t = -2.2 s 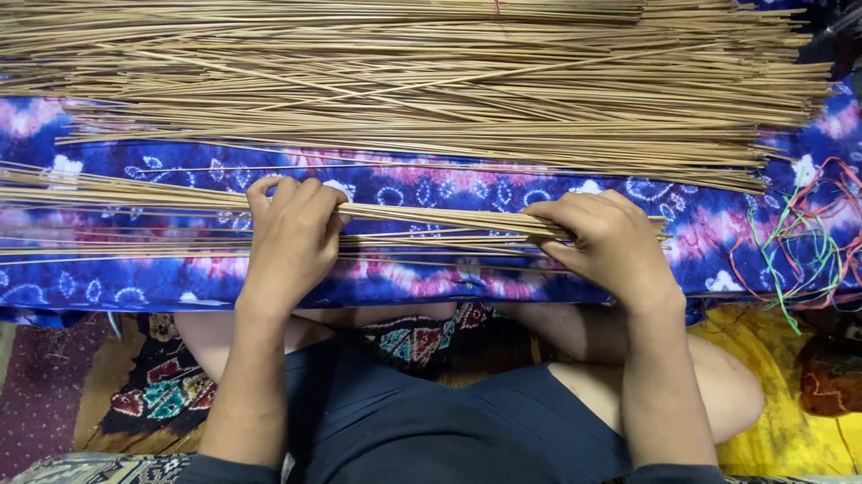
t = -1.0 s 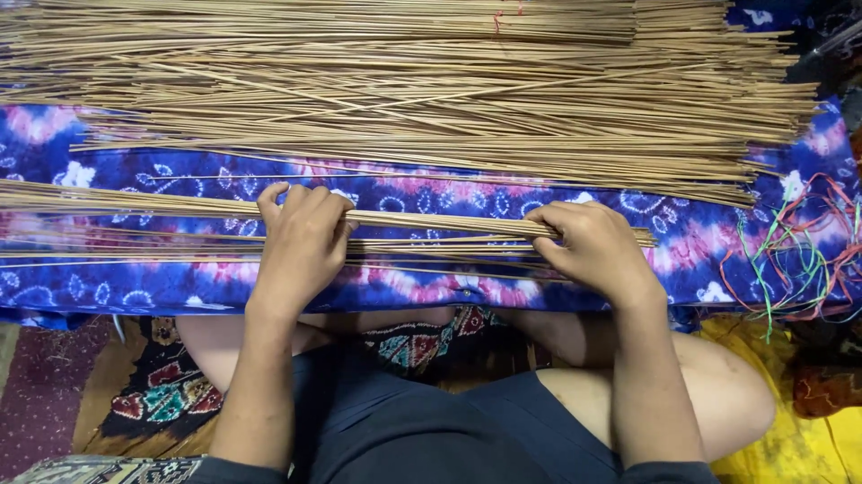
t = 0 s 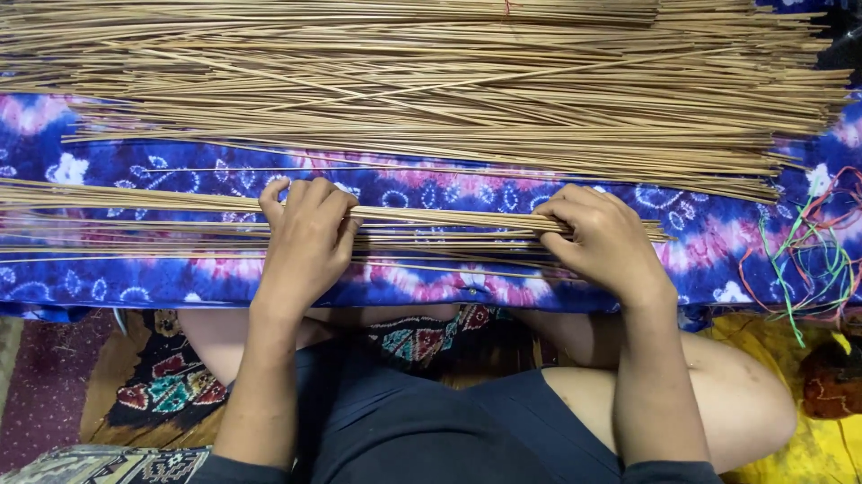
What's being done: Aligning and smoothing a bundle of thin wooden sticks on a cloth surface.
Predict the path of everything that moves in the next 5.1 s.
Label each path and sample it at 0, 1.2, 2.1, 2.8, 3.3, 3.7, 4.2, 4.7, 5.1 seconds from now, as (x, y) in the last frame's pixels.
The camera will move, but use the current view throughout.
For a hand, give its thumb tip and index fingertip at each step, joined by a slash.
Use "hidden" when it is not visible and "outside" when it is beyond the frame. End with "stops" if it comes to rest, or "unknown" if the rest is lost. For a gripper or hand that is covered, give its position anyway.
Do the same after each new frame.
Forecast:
left hand: (356, 220)/(355, 212) (351, 219)/(351, 213) (354, 221)/(353, 213) (337, 217)/(342, 210) (354, 219)/(354, 214) stops
right hand: (553, 239)/(539, 222) (547, 238)/(536, 225) (555, 238)/(540, 222) (540, 240)/(529, 224) (542, 237)/(532, 223) (542, 236)/(533, 222) (550, 237)/(536, 223) (539, 243)/(531, 221) (533, 238)/(528, 226)

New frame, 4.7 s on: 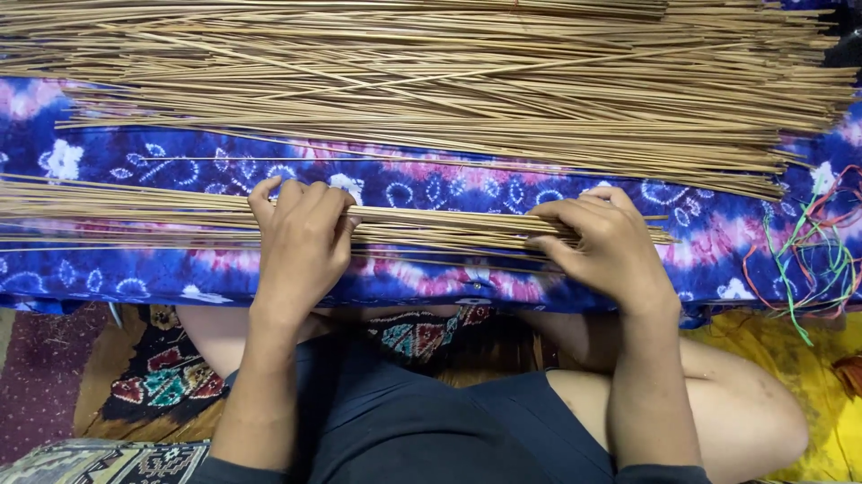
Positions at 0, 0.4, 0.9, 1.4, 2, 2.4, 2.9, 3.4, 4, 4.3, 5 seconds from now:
left hand: (358, 217)/(350, 211) (354, 212)/(346, 206) (361, 216)/(353, 209) (365, 209)/(358, 204) (370, 209)/(361, 208) (374, 214)/(363, 210) (372, 211)/(364, 209) (374, 210)/(363, 211) (374, 210)/(364, 211) stops
right hand: (543, 239)/(536, 216) (537, 234)/(533, 221) (543, 239)/(538, 221) (555, 233)/(545, 219) (560, 227)/(544, 216) (558, 226)/(543, 217) (559, 225)/(543, 217) (540, 234)/(538, 217) stops

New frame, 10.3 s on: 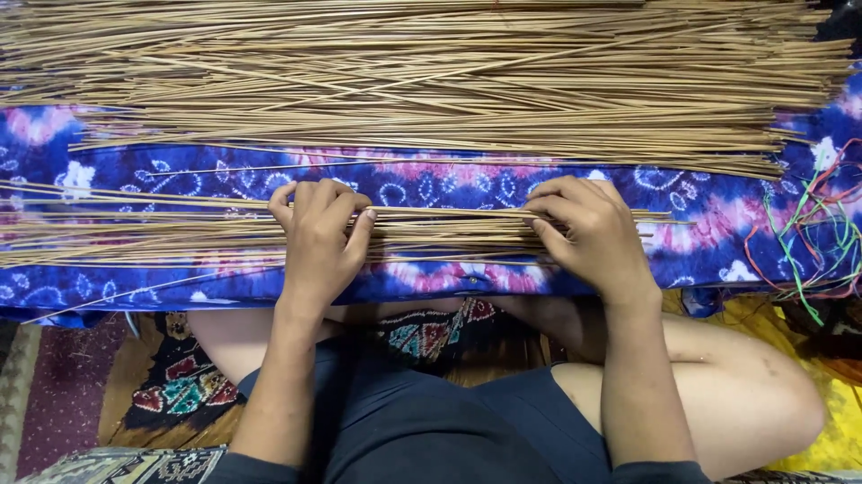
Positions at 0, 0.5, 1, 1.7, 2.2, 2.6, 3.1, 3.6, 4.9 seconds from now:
left hand: (374, 209)/(368, 210) (371, 211)/(368, 212) (370, 207)/(366, 211) (373, 211)/(369, 211) (373, 211)/(370, 213) (377, 212)/(373, 215) (373, 209)/(373, 211) (361, 213)/(356, 194) (390, 247)/(357, 229)
right hand: (530, 223)/(529, 213) (530, 220)/(527, 212) (528, 221)/(525, 214) (531, 219)/(527, 215) (532, 220)/(529, 216) (536, 216)/(531, 214) (536, 217)/(531, 212) (527, 230)/(527, 201) (498, 279)/(522, 257)

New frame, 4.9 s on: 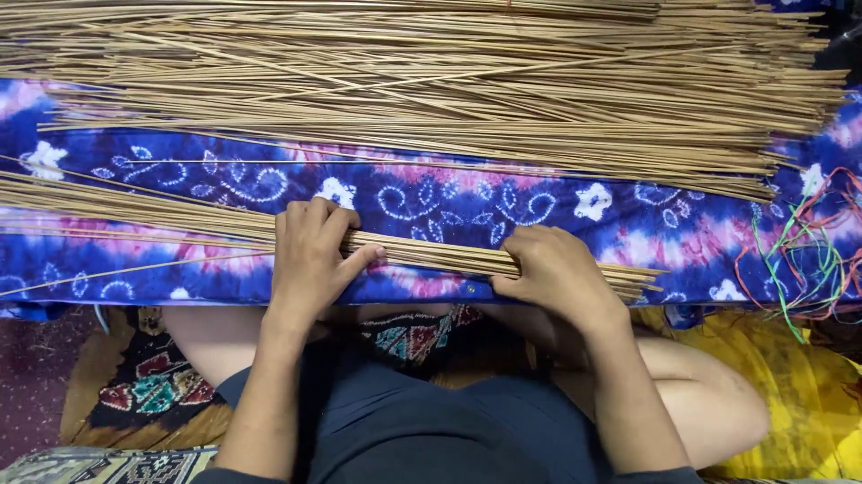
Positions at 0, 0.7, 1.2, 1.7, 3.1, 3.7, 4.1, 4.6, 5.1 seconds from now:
bundle of thin wooden sticks: (361, 245) (360, 246) (360, 245) (360, 247) (365, 249) (379, 251) (289, 253) (279, 254) (277, 253)
left hand: (387, 250)/(354, 230) (387, 247)/(353, 229) (388, 251)/(355, 228) (388, 250)/(352, 225) (387, 248)/(354, 226) (353, 228)/(325, 221) (279, 228)/(258, 255) (295, 247)/(286, 253) (342, 237)/(328, 257)
right hand: (493, 285)/(518, 265) (513, 284)/(528, 270) (511, 294)/(518, 271) (513, 297)/(533, 280) (527, 301)/(536, 288) (524, 240)/(526, 241) (616, 233)/(611, 225) (726, 221)/(644, 186) (653, 215)/(603, 189)

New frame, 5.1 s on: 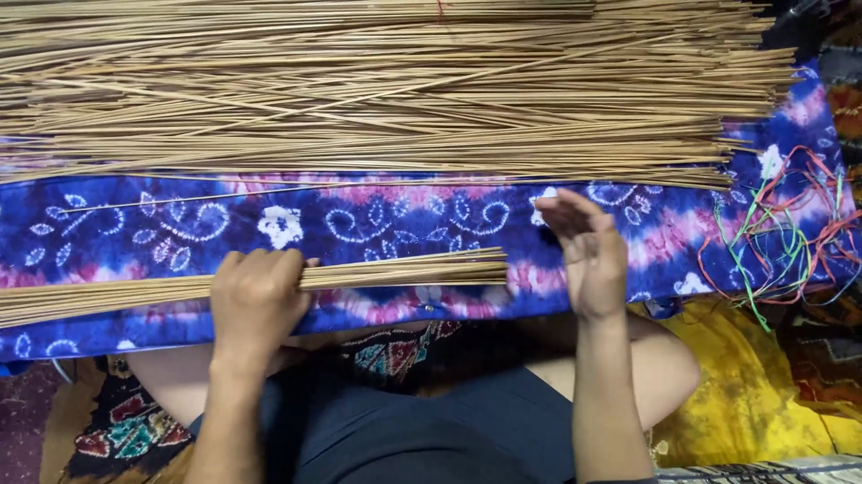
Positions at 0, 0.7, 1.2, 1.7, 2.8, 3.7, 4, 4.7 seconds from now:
bundle of thin wooden sticks: (236, 285) (260, 284) (304, 275) (297, 275) (291, 268) (282, 268) stops
left hand: (304, 261)/(291, 282) (399, 257)/(397, 254) (229, 255)/(212, 289) (215, 255)/(208, 290) (288, 239)/(275, 270) (278, 251)/(271, 267) stops
right hand: (610, 214)/(561, 191) (571, 223)/(573, 216) (672, 230)/(643, 187) (658, 217)/(591, 169) (594, 215)/(526, 198) (530, 240)/(537, 219) (546, 234)/(531, 217) (531, 248)/(531, 244)

